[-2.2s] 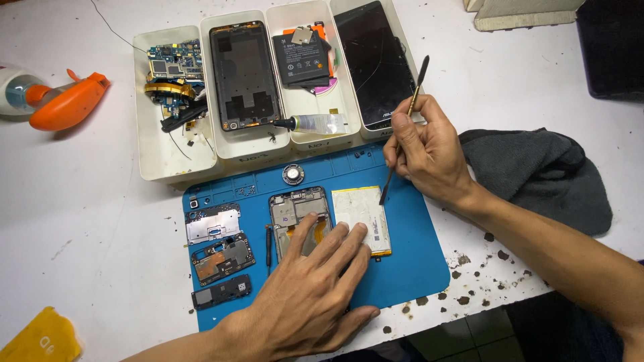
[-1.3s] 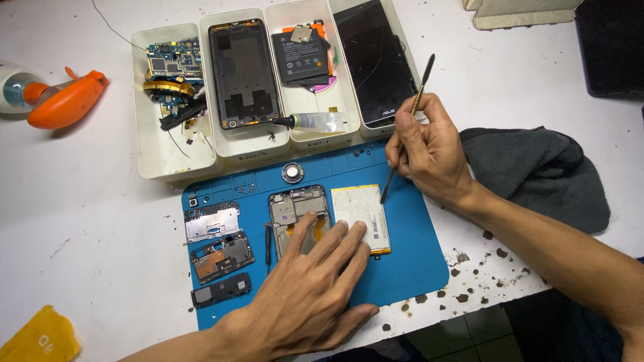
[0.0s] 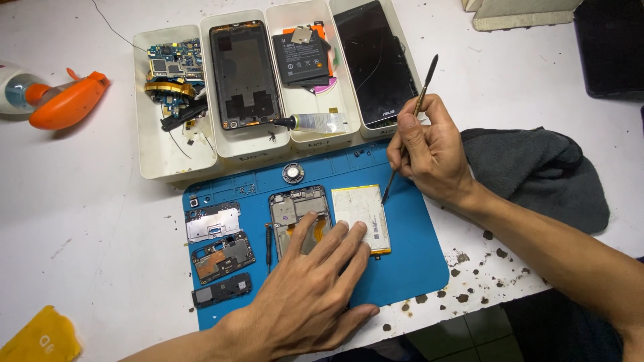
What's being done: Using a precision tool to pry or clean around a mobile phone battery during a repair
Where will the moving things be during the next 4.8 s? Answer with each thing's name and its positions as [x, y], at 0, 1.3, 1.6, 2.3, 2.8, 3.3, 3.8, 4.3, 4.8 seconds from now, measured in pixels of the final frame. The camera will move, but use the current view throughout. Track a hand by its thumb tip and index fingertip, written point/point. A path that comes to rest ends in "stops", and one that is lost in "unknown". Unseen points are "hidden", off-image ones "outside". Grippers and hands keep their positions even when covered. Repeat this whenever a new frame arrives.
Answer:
double-ended metal pry tool: [410, 130] [414, 129] [414, 127] [414, 126] [422, 122] [414, 125] [415, 124] [415, 125] [425, 123]
right hand: [400, 119]/[403, 122] [405, 116]/[408, 116] [406, 114]/[407, 115] [406, 112]/[408, 114] [414, 107]/[416, 108] [405, 112]/[406, 112] [406, 110]/[409, 112] [406, 112]/[408, 113] [410, 115]/[415, 113]

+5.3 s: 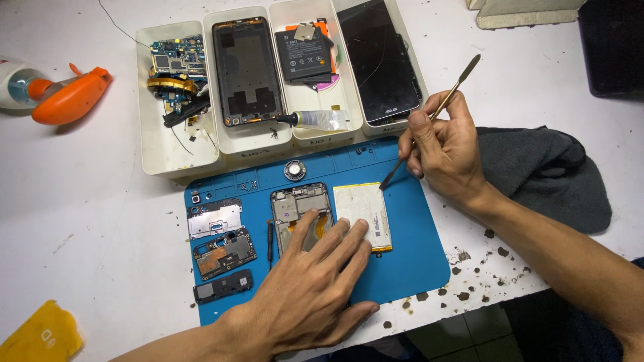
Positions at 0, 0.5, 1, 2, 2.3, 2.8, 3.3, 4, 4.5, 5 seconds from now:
double-ended metal pry tool: [430, 122] [430, 124] [431, 123] [428, 124] [430, 123] [425, 126] [427, 125] [426, 125] [444, 112] [430, 127]
left hand: [379, 308]/[368, 245] [380, 309]/[368, 245] [380, 309]/[367, 246] [381, 308]/[366, 246] [380, 308]/[367, 245] [382, 309]/[368, 245] [381, 308]/[368, 245] [379, 298]/[365, 246] [370, 271]/[364, 233] [365, 264]/[367, 217]
right hand: [413, 116]/[422, 114] [413, 116]/[422, 116] [412, 116]/[423, 117] [410, 117]/[419, 117] [414, 115]/[421, 115] [407, 120]/[417, 118] [407, 119]/[419, 119] [406, 119]/[416, 118] [434, 95]/[431, 95] [423, 111]/[416, 125]

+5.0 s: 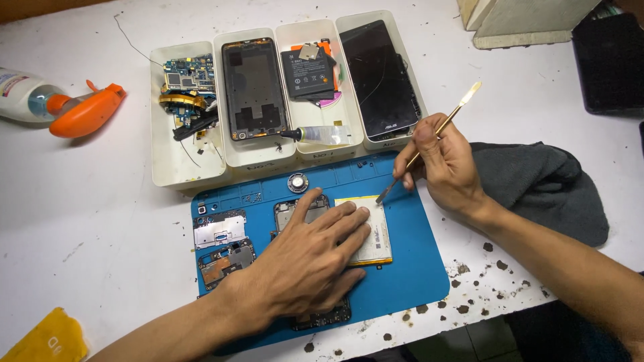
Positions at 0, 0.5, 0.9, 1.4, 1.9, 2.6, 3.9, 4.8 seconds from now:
left hand: [366, 276]/[367, 229] [363, 272]/[368, 230] [363, 272]/[368, 230] [363, 271]/[368, 229] [364, 271]/[368, 230] [363, 272]/[368, 230] [364, 272]/[369, 229] [357, 239]/[359, 220]
right hand: [420, 128]/[414, 140] [417, 136]/[414, 147] [418, 130]/[411, 143] [409, 136]/[407, 149] [413, 133]/[410, 145] [420, 128]/[415, 139] [414, 130]/[410, 143] [426, 133]/[419, 143]

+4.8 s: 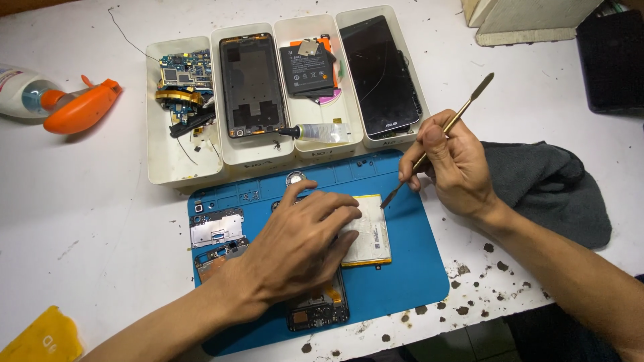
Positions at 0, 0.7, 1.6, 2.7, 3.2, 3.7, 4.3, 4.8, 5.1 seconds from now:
double-ended metal pry tool: [437, 141] [430, 137] [425, 140] [423, 141] [423, 141] [419, 144] [426, 138] [415, 146] [422, 139]
left hand: [356, 237]/[358, 218] [360, 257]/[355, 227] [363, 271]/[357, 225] stops
right hand: [428, 130]/[421, 140] [405, 138]/[411, 134] [402, 144]/[407, 142] [399, 146]/[403, 145] [398, 146]/[402, 145] [396, 150]/[400, 149] [406, 138]/[408, 141] [393, 149]/[395, 152] [402, 138]/[403, 141]

